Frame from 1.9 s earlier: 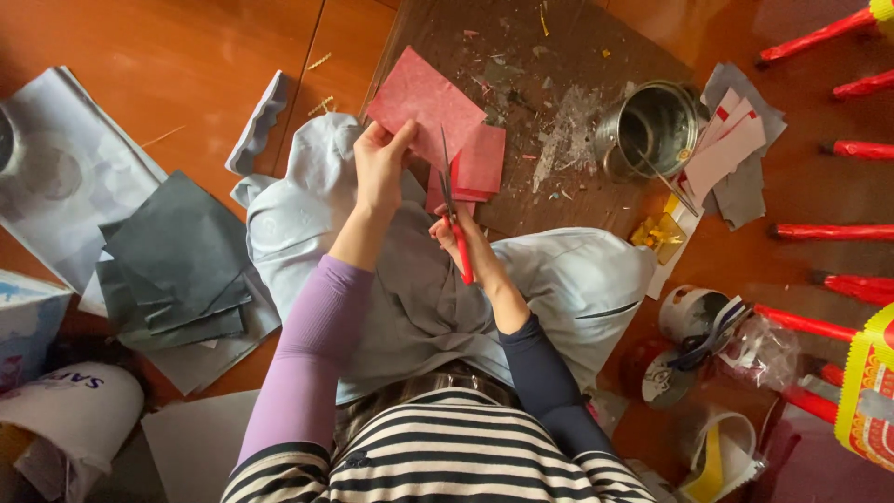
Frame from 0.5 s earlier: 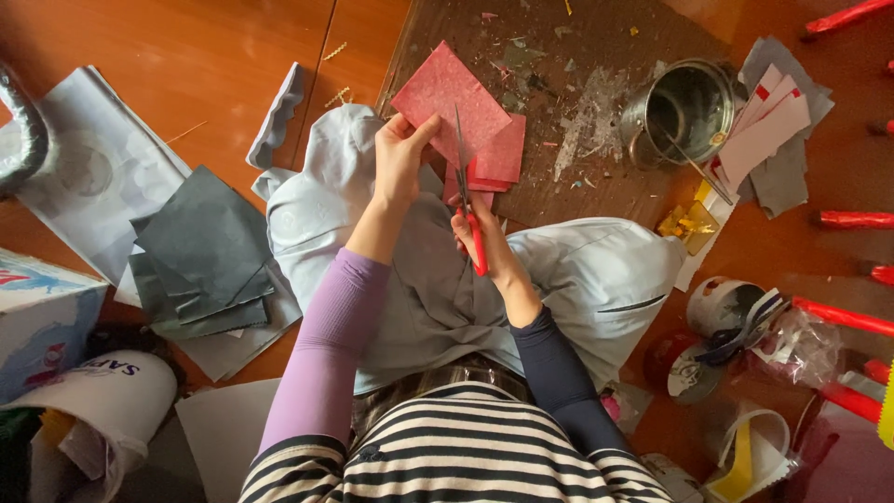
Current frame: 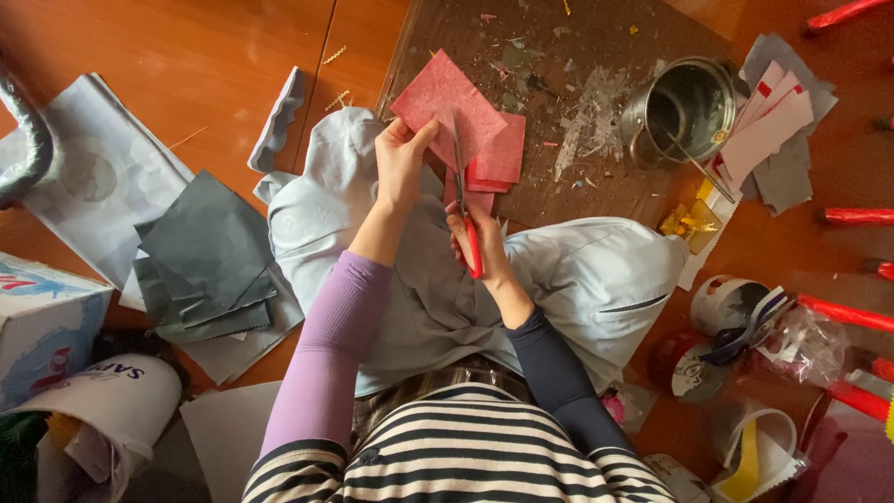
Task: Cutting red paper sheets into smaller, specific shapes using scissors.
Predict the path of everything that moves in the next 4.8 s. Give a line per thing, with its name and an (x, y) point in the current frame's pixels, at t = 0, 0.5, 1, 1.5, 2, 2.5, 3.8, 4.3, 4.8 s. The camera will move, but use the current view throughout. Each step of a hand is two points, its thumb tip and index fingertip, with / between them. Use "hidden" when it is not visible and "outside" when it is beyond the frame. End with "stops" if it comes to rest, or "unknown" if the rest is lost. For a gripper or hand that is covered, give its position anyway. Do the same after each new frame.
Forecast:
red-handled scissors: (462, 205) (461, 202) (465, 193) (467, 172) (462, 165) (553, 170) (570, 171) stops
red paper piece: (447, 112) (449, 117) (453, 131) (450, 134) (440, 128) (454, 113) (504, 180) stops
left hand: (432, 121)/(434, 117) (438, 123)/(439, 124) (447, 136)/(449, 134) (450, 144)/(452, 144) (441, 137)/(443, 139) (454, 128)/(456, 127) (498, 179)/(500, 181) stops
right hand: (448, 217)/(448, 215) (452, 213)/(447, 213) (455, 199)/(450, 210) (460, 173)/(451, 188) (452, 167)/(450, 186) (535, 177)/(551, 167) (545, 180)/(547, 165) (544, 183)/(541, 173) (538, 191)/(541, 183)

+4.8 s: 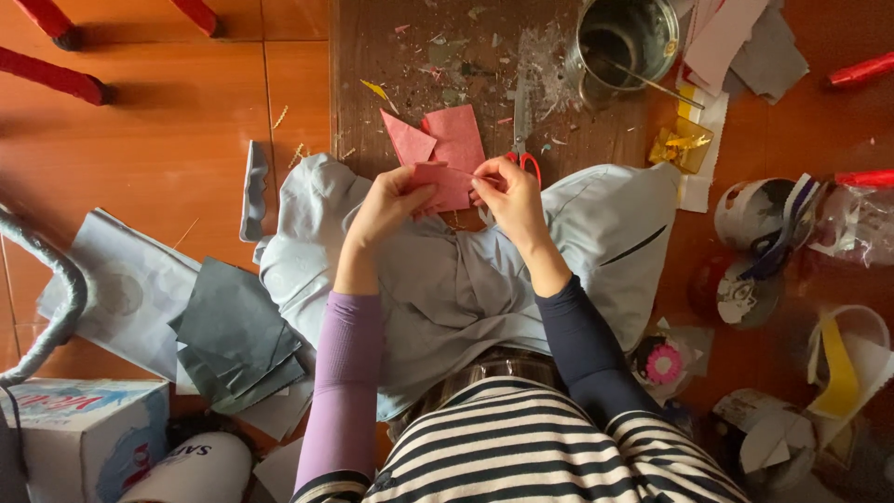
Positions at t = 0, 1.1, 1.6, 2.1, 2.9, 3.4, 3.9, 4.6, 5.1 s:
red-handled scissors: (520, 142) (520, 142) (520, 142) (520, 142) (535, 142) (522, 142) (448, 208) (455, 202) (449, 199)
red paper piece: (444, 186) (455, 196) (451, 199) (475, 192) (439, 162) (401, 154) (417, 156) (434, 169) (422, 163)
left hand: (433, 188)/(439, 180) (457, 196)/(469, 202) (457, 192)/(459, 213) (465, 197)/(465, 216) (439, 169)/(432, 182) (403, 161)/(408, 157) (414, 163)/(415, 162) (431, 171)/(432, 167) (420, 164)/(418, 169)
right hand: (475, 179)/(475, 171) (455, 196)/(453, 189) (470, 173)/(462, 179) (478, 176)/(477, 182) (524, 157)/(524, 156) (512, 181)/(526, 141) (440, 226)/(441, 216) (437, 212)/(440, 206) (441, 216)/(439, 211)

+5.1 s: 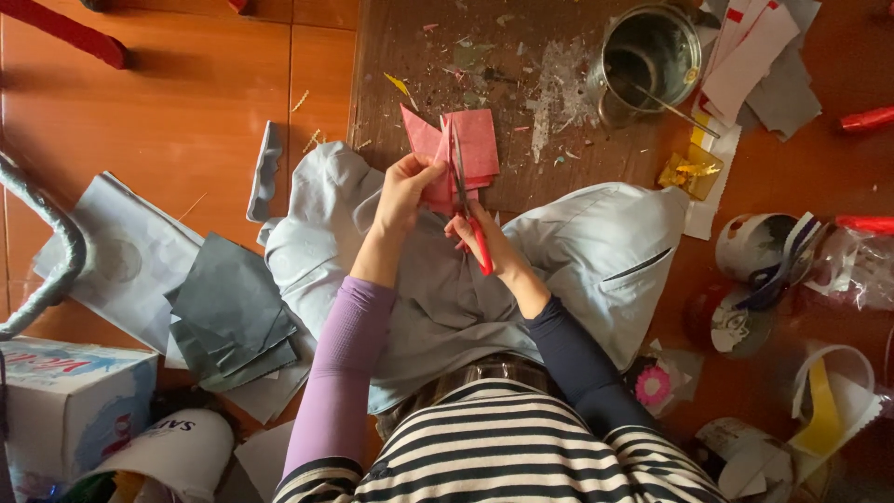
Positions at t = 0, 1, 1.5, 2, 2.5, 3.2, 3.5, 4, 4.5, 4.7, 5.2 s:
red-handled scissors: (464, 203) (465, 201) (533, 150) stops
red paper piece: (441, 163) (443, 180) (447, 178) (461, 196) (451, 186) (439, 181) (450, 184) (448, 175) (548, 125) (560, 136) (560, 136)
left hand: (439, 164)/(437, 169) (447, 177)/(442, 162) (452, 177)/(453, 168) (465, 192)/(468, 187) (448, 159)/(455, 167) (435, 165)/(443, 161) (448, 171)/(451, 172) (446, 162)/(451, 165) (409, 151)/(406, 138) (413, 158)/(411, 146) (425, 170)/(427, 159)
right hand: (455, 219)/(453, 213) (468, 223)/(465, 214) (492, 174)/(500, 157) (471, 192)/(467, 192) (525, 185)/(524, 184) outside (583, 192)/(586, 189) (461, 198)/(456, 195) (547, 141)/(556, 138) (472, 160)/(471, 138) (443, 166)/(440, 139)

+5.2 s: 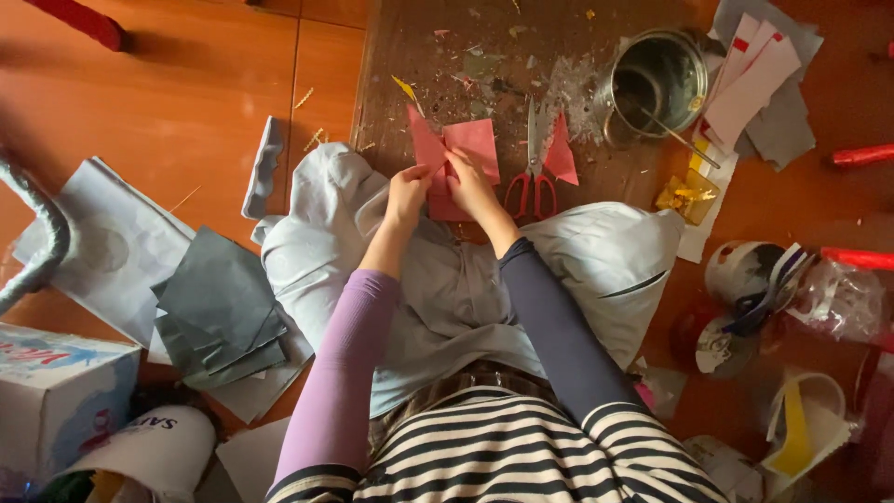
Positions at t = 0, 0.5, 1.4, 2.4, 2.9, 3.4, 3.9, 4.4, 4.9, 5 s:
red paper piece: (426, 147) (482, 154) (469, 188) (475, 202) (473, 218) (481, 224) (479, 216) (480, 216) (491, 208) (494, 207)
left hand: (429, 176)/(432, 165) (452, 187)/(449, 171) (463, 189)/(476, 180) (462, 199)/(469, 194) (454, 219)/(462, 222) (492, 227)/(497, 240) (492, 206)/(498, 211) (493, 207)/(492, 227) stops
right hand: (448, 174)/(446, 147) (488, 159)/(480, 164) (508, 183)/(504, 172) (513, 203)/(517, 202) (529, 211)/(523, 212) (510, 218)/(497, 213) (496, 195)/(492, 200) (509, 188)/(501, 190) (503, 191)/(501, 197) (511, 187)/(509, 194)

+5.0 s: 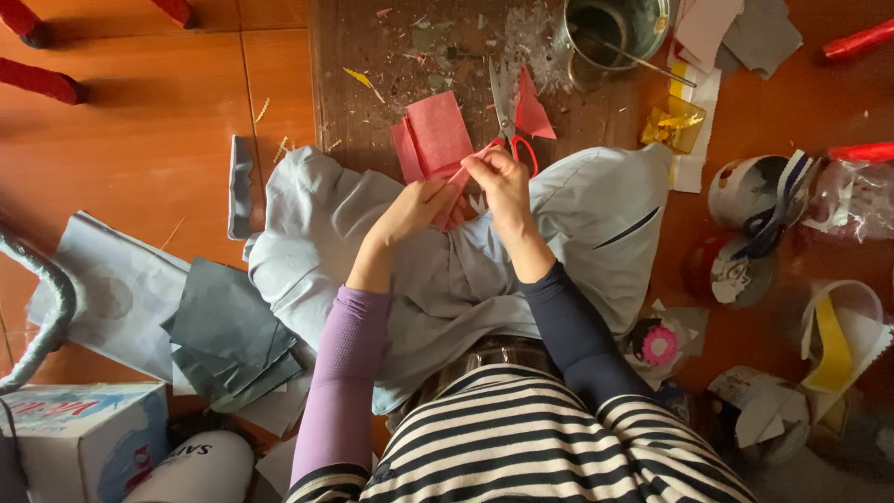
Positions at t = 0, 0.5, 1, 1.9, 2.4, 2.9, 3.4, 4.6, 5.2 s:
red-handled scissors: (507, 129) (507, 129) (501, 132) (431, 191) (431, 189) (431, 190) (433, 190) (474, 131) (474, 131)
red paper piece: (457, 184) (468, 173) (407, 152) (411, 163) (404, 158) (406, 170) (410, 163) (424, 159) (431, 168)
left hand: (453, 183)/(458, 206) (447, 189)/(450, 176) (404, 158)/(409, 158) (411, 164)/(413, 167) (407, 158)/(408, 162) (406, 167)/(400, 171) (410, 169)/(402, 171) (423, 170)/(424, 164) (431, 164)/(430, 166)
right hand: (466, 161)/(465, 169) (472, 155)/(471, 161) (491, 172)/(506, 123) (419, 212)/(420, 183) (418, 204)/(421, 198) (424, 213)/(419, 191) (422, 213)/(421, 189) (432, 170)/(431, 166) (438, 182)/(436, 180)

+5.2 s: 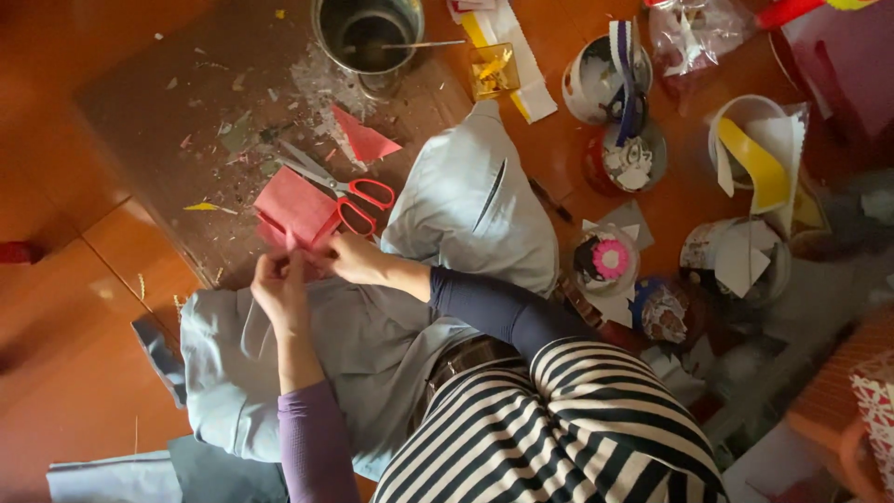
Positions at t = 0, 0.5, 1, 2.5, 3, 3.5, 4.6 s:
red paper piece: (298, 256) (284, 260) (289, 263) (335, 135) (322, 146) stops
stack of red paper sheets: (296, 208) (296, 208) (296, 208) (296, 208) (296, 208) (286, 222) (299, 234)
left hand: (297, 250)/(298, 253) (265, 252)/(271, 246) (272, 262)/(278, 256) (270, 257)/(266, 243) (280, 256)/(276, 243) (286, 233)/(276, 240) (270, 241)/(271, 235)
right hand: (317, 259)/(317, 256) (623, 15)/(622, 10) outside (369, 136)/(365, 120) (336, 227)/(295, 222) (333, 240)/(299, 231) (298, 216)/(294, 202)

